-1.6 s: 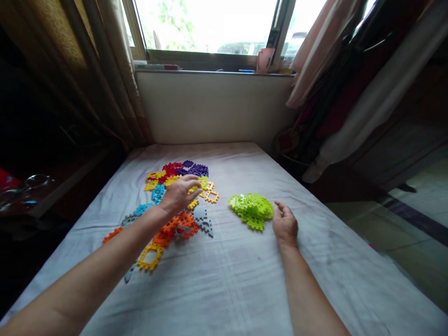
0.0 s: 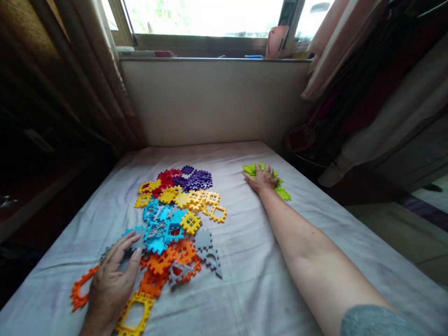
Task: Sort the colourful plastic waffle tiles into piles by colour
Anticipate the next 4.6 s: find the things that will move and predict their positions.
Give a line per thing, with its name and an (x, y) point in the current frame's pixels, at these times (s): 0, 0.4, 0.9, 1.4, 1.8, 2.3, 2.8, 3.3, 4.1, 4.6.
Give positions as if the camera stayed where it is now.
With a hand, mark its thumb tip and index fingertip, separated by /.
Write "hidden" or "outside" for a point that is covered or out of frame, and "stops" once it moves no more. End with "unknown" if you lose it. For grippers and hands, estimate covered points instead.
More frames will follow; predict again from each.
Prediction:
heap of mixed-colour tiles: (168, 224) (168, 224) (168, 224) (168, 224) (168, 224) (160, 233) (183, 230) (162, 239) (174, 243) (160, 250)
left hand: (139, 251)/(139, 238) (137, 248)/(139, 236) (137, 248)/(139, 236) (131, 248)/(137, 232) (107, 264)/(104, 248) (123, 273)/(120, 247) (118, 275)/(120, 250) (125, 277)/(122, 249) (127, 278)/(117, 249) (130, 279)/(125, 247)
right hand: (246, 173)/(254, 165) (277, 201)/(277, 201) (269, 194)/(267, 191) (231, 223)/(231, 212) (181, 225)/(192, 207) (149, 275)/(149, 245) (190, 179)/(198, 174) (153, 246)/(148, 228) (145, 202)/(150, 195) (155, 265)/(150, 252)

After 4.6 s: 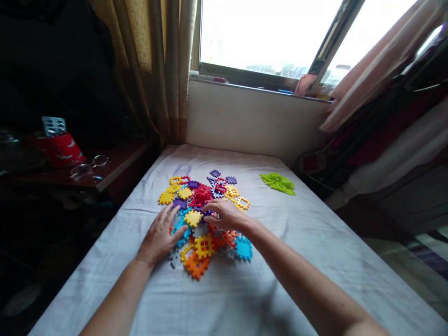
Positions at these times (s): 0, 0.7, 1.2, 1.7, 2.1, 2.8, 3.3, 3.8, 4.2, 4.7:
heap of mixed-colour tiles: (203, 215) (204, 204) stops
left hand: (184, 227)/(179, 207) (193, 241)/(192, 222) (185, 227)/(181, 214) (168, 241)/(170, 233) (171, 243)/(174, 236) (177, 242)/(177, 228) (179, 244)/(178, 231) (182, 244)/(177, 223) (193, 246)/(194, 228) (163, 201)/(167, 202)
right hand: (205, 219)/(200, 212) (227, 219)/(228, 206) (239, 227)/(236, 219) (237, 237)/(236, 231) (226, 250)/(227, 236) (246, 231)/(243, 222) (241, 233)/(237, 225) (240, 236)/(235, 226) (209, 238)/(206, 226) (212, 230)/(209, 218)

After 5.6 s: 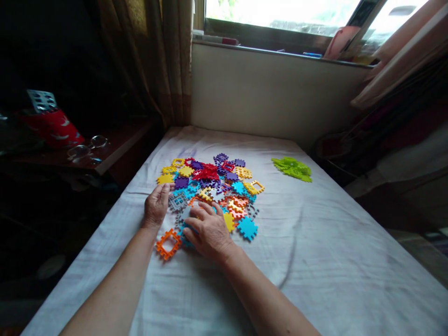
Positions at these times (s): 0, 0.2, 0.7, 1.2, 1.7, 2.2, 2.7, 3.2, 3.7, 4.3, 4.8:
solid grey square tile: hidden hidden (192, 212) (241, 207) (280, 202) (280, 202) hidden hidden hidden hidden hidden
small grey tile: (251, 211) (251, 211) (251, 211) (251, 211) (252, 208) (280, 200) (285, 201) (293, 205) (293, 205) hidden hidden
grey openwork tile: hidden hidden hidden (226, 231) (226, 231) (226, 231) (226, 231) (226, 231) (222, 229) (287, 200) (289, 203)
right hand: (185, 227)/(184, 224) (193, 218)/(193, 211) (197, 211)/(196, 208) unknown

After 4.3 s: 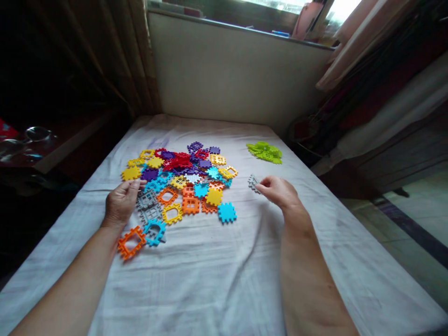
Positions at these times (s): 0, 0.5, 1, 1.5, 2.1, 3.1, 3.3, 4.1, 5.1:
grey triangular tile: (157, 235) (157, 235) (159, 238) (193, 201) (263, 182) (261, 182) hidden hidden hidden
grey square frame tile: (147, 201) (147, 201) (147, 201) (147, 201) (146, 206) (189, 193) (244, 169) (256, 178) (258, 182)
grey window-grid tile: (152, 215) (152, 215) (152, 215) (152, 215) (152, 215) (152, 215) (152, 215) (153, 215) (272, 171)
left hand: (138, 181)/(144, 183) (139, 181)/(144, 184) (138, 181)/(145, 183) (138, 182)/(146, 183) (143, 200)/(140, 196) (175, 194)/(170, 194) (154, 203)/(146, 205) (146, 210)/(146, 211) (185, 202)/(188, 190)
right hand: (255, 186)/(257, 190) (242, 184)/(243, 185) (165, 243)/(172, 236) (199, 202)/(201, 204) (268, 185)/(269, 188) (200, 193)/(197, 191) (248, 174)/(245, 171) (252, 176)/(246, 173) (272, 174)/(267, 171)

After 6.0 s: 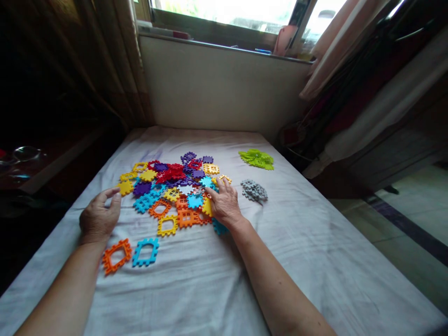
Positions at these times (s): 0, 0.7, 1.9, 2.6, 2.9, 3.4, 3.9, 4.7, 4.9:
grey waffle tile: hidden hidden (220, 188) (223, 193) (254, 183) (253, 185) (252, 188) hidden hidden
solid pale grey square tile: (186, 189) (186, 189) (186, 189) (186, 189) (186, 189) (186, 189) (182, 190) (249, 185) (251, 184)
right hand: (209, 198)/(203, 191) (224, 189)/(223, 188) (218, 190)/(218, 186) (224, 198)/(227, 195) (254, 184)/(259, 185) (228, 183)/(226, 182) (183, 194)/(188, 191) (244, 191)/(248, 181) (241, 190)/(241, 184)

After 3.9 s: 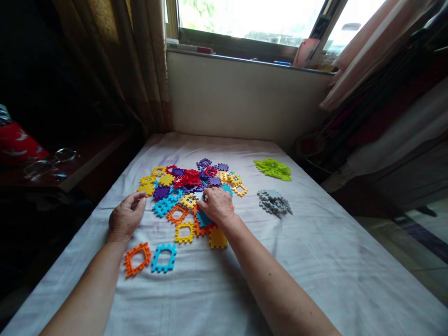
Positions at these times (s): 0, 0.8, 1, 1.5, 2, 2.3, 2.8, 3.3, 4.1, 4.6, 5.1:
solid pale grey square tile: (200, 196) (267, 196) (269, 194) (276, 191) stops
solid grey square tile: hidden hidden hidden hidden (225, 191) (227, 190) (282, 189) (285, 194) (292, 203) stops
left hand: (143, 199)/(144, 195) (143, 198)/(143, 195) (142, 198)/(143, 195) (142, 198)/(144, 195) (142, 199)/(143, 195) (142, 199)/(142, 196) (142, 199)/(143, 196) (141, 198)/(140, 195) (187, 201)/(186, 187) (132, 199)/(133, 199) (150, 207)/(149, 201)
right hand: (200, 200)/(205, 197) (262, 201)/(266, 191) (258, 199)/(257, 193) (229, 192)/(227, 185) (226, 193)/(226, 188) (226, 193)/(227, 194) (290, 187)/(285, 184) (286, 185)/(281, 180) (243, 188)/(238, 188) (242, 187)/(239, 182) (199, 184)/(203, 174)

